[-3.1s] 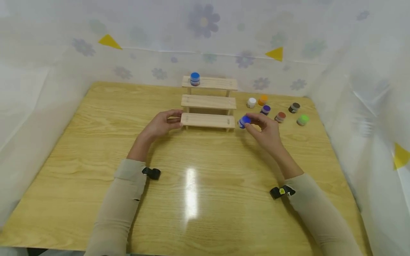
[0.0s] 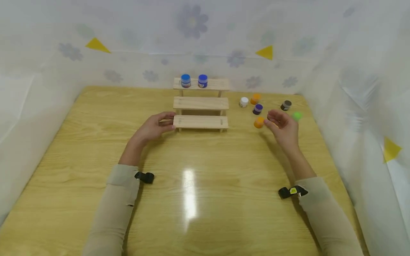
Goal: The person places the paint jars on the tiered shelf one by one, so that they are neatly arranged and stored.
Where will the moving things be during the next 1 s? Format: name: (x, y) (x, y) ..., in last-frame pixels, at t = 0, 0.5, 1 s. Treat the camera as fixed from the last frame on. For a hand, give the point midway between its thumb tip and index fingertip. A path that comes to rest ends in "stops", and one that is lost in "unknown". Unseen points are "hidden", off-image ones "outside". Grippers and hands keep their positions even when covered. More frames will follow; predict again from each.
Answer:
right hand: (269, 116) (265, 119) (260, 120)

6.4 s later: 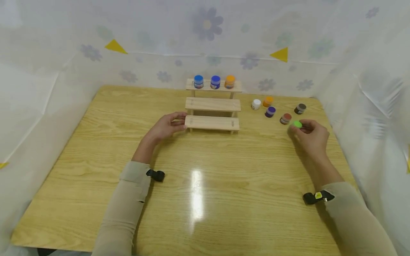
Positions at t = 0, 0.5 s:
green paint jar: (296, 126) (278, 126)
right hand: (297, 124) (278, 124)

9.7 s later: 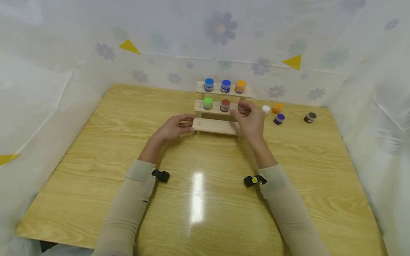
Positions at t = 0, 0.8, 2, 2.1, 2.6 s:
right hand: (236, 106) (263, 109) (284, 114) (284, 114) (277, 112)

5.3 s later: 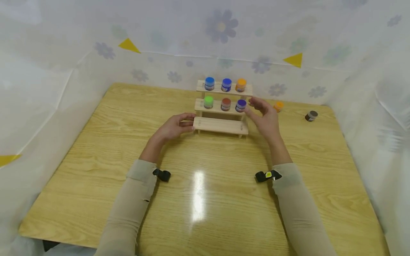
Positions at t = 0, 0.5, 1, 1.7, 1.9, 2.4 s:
right hand: (250, 104) (261, 109) (271, 110) (267, 108) (267, 108) (264, 109)

